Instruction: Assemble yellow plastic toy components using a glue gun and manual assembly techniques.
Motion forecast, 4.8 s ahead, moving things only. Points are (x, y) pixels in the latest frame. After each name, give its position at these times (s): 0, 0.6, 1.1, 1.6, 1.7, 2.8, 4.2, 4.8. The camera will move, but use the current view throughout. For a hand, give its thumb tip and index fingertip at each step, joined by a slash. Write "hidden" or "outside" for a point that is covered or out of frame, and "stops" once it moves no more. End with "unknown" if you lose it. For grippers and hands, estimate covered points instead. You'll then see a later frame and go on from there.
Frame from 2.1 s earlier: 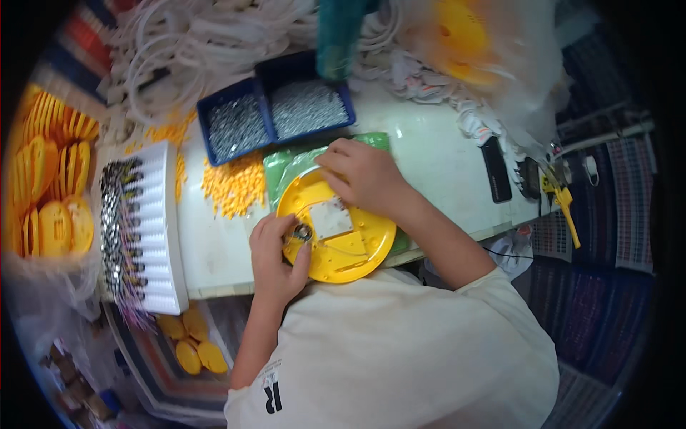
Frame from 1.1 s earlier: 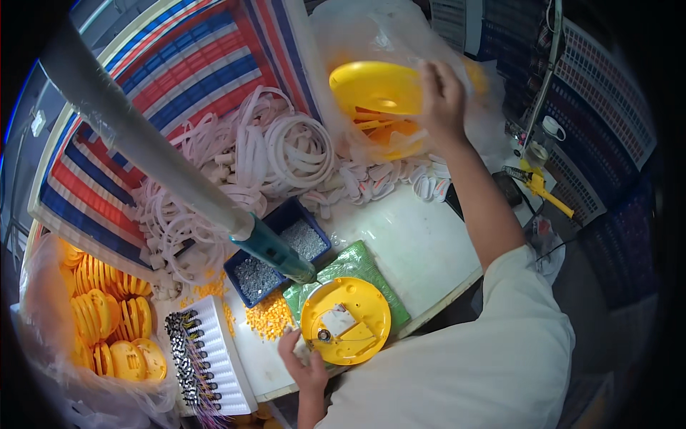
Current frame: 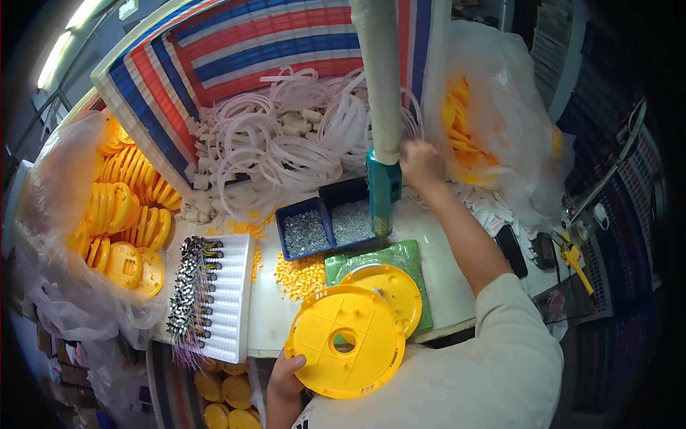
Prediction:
yellow round toy base with battery compartment: (386, 294) (386, 294) (386, 294) (386, 294) (386, 294) (386, 294) hidden (342, 317)
yellow round cover with center hole: (344, 341) (366, 300) (364, 323) (338, 319) (341, 321) (350, 322) (343, 303) (368, 305)
white plastic ring: hidden (412, 280) (372, 329) (343, 306) (343, 320) (353, 330) (346, 306) hidden
left hand: (300, 357)/(315, 326) (308, 311)/(326, 288) (333, 327)/(330, 298) (265, 319)/(296, 297) (257, 320)/(296, 295) (273, 322)/(314, 298) (285, 303)/(304, 294) (334, 316)/(326, 300)
right hand: (396, 154)/(405, 149) (470, 306)/(452, 296) (409, 287)/(406, 264) (388, 263)/(381, 251) (386, 274)/(373, 256) (384, 284)/(370, 272) (388, 272)/(365, 278) (395, 314)/(392, 295)

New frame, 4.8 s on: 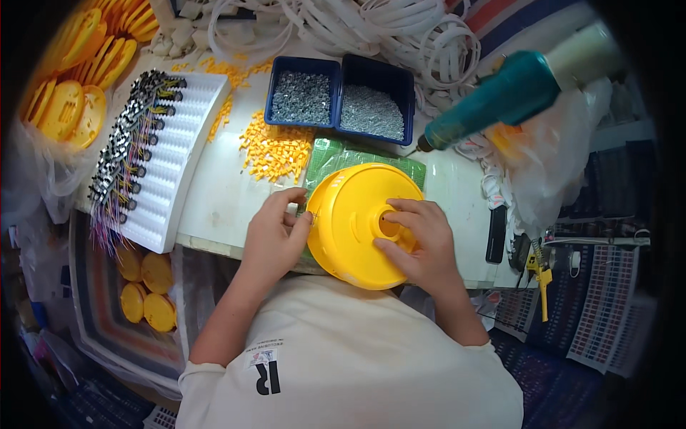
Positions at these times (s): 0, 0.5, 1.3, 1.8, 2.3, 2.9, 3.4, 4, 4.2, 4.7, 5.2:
yellow round toy base with battery compartment: (318, 222) (316, 232) (317, 229) (356, 218) (371, 214) (414, 191) (362, 202) (369, 205) stops
yellow round cover with center hole: (375, 225) (366, 226) (362, 226) (368, 225) (368, 243) (405, 224) hidden hidden hidden hidden hidden
left hand: (304, 216)/(299, 191) (302, 216)/(311, 197) (302, 216)/(311, 199) (330, 212)/(327, 191) (330, 237)/(321, 192) (355, 241)/(368, 148) (318, 239)/(337, 223) (342, 187)/(353, 165) (361, 119)/(365, 107) (358, 112)/(360, 107) (336, 175)/(336, 170)
right hand: (385, 243)/(393, 220) (370, 241)/(376, 214) (366, 242)/(370, 218) (371, 241)/(376, 217) (412, 209)/(397, 195) (435, 251)/(451, 183) (398, 222)/(400, 207) (379, 114)/(383, 110) (394, 122)/(398, 114) (411, 197)/(413, 192) (388, 205)/(394, 199)

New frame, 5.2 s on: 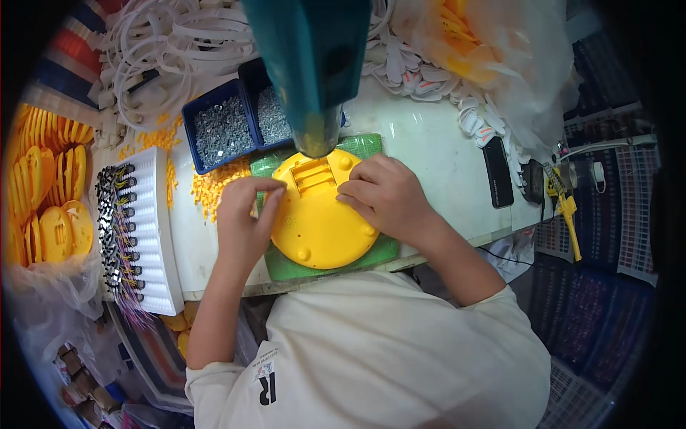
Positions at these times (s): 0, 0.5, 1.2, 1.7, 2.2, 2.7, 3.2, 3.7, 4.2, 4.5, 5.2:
left hand: (279, 193)/(275, 189) (299, 239)/(293, 235) (280, 121)/(276, 111) (280, 122)/(278, 118) (272, 160)/(272, 151) (277, 162)/(276, 162) (273, 161)/(275, 163) (279, 163)/(280, 165) (265, 179)/(272, 164) (259, 124)/(258, 111) (273, 130)/(268, 126)
right hand: (345, 199)/(349, 190) (316, 120)/(316, 109) (316, 104)/(319, 100) (316, 101)/(319, 98) (317, 106)/(317, 98) (325, 116)/(328, 110) (343, 146)/(339, 143) (330, 128)/(324, 122) (299, 112)/(304, 105) (308, 111)/(304, 102) (384, 188)/(381, 182)

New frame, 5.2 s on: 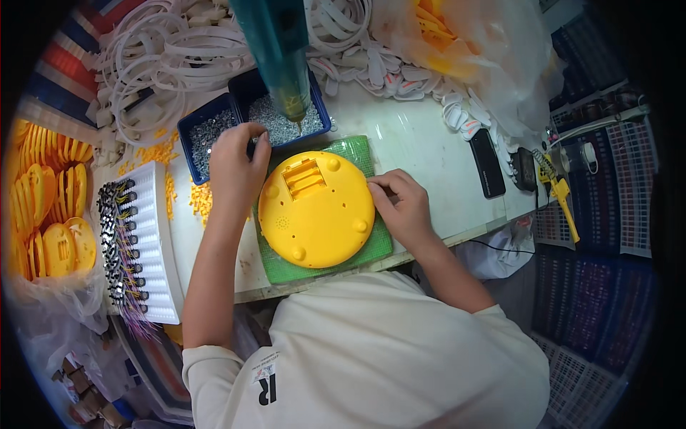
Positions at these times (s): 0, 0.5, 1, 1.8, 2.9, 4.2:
teal electric screwdriver: (277, 48) (277, 48) (277, 48) (277, 48) (277, 48) (408, 100)
left hand: (265, 140)/(261, 136) (254, 215)/(253, 213) (262, 217)/(261, 216) (265, 129)/(261, 121) (254, 139)/(252, 136) (302, 260)/(293, 242)
right hand: (375, 188)/(371, 183) (357, 132)/(353, 123) (308, 110)/(306, 103) (381, 215)/(385, 208) (370, 190)/(378, 183) (449, 120)/(324, 121)

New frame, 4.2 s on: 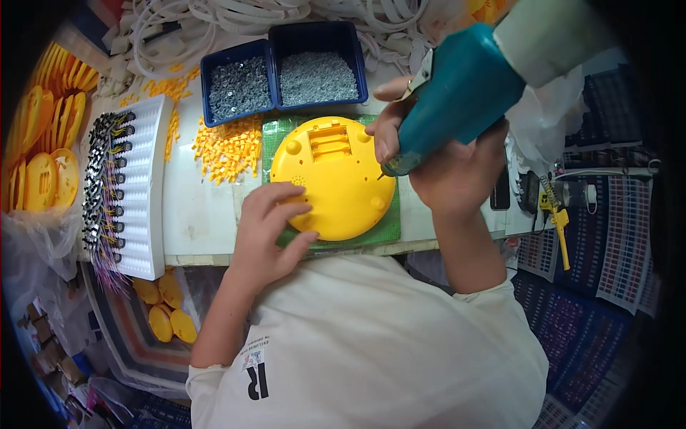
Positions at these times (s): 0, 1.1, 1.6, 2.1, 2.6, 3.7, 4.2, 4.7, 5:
teal electric screwdriver: (452, 94) (462, 143) (383, 190) (441, 151) (365, 127) (360, 74) (439, 75) (406, 88) (408, 85)
left hand: (307, 229)/(303, 208) (307, 176)/(282, 141) (310, 175)/(285, 139) (310, 179)/(279, 144) (310, 185)/(277, 149) (318, 150)/(301, 118) (320, 146)/(309, 110) (367, 146)/(350, 122) (368, 151)/(353, 123)
right hand: (515, 120)/(385, 85) (484, 154)/(374, 100) (329, 204)/(284, 186) (434, 153)/(295, 137) (335, 134)/(252, 143) (379, 55)/(285, 83) (484, 72)/(366, 38) (445, 83)/(358, 72) (449, 81)/(362, 69)

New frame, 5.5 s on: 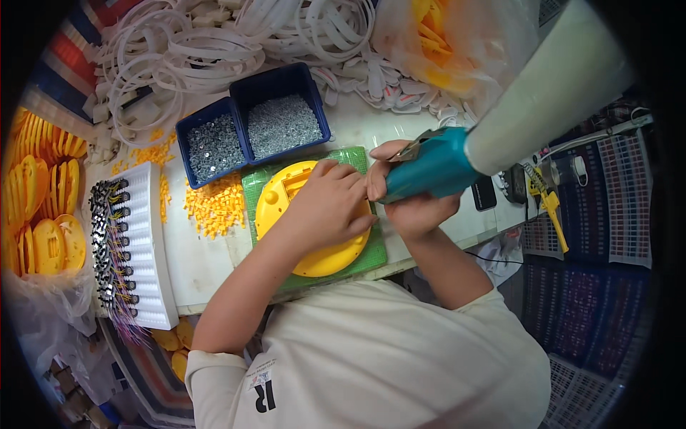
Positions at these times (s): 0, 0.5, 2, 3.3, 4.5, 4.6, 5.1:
yellow round toy base with battery compartment: (313, 219) (313, 219) (313, 219) (313, 219) (297, 207) (291, 209) (290, 218)
yellow round cover with center hole: hidden hidden hidden hidden (304, 228) (299, 231) (297, 239)
teal electric screwdriver: (431, 167) (410, 172) (381, 264) (343, 266) (314, 29) stops
left hand: (372, 218)/(369, 189) (369, 218)/(365, 191) (309, 277)/(309, 236) (313, 270)/(307, 240) (283, 252)/(261, 214) (270, 239)/(249, 207) (277, 251)/(252, 218)
right hand: (463, 174)/(376, 147) (441, 174)/(377, 158) (406, 273)/(308, 251) (345, 269)/(286, 257) (373, 150)/(326, 103) (345, 193)/(323, 145) (320, 235)/(310, 191)

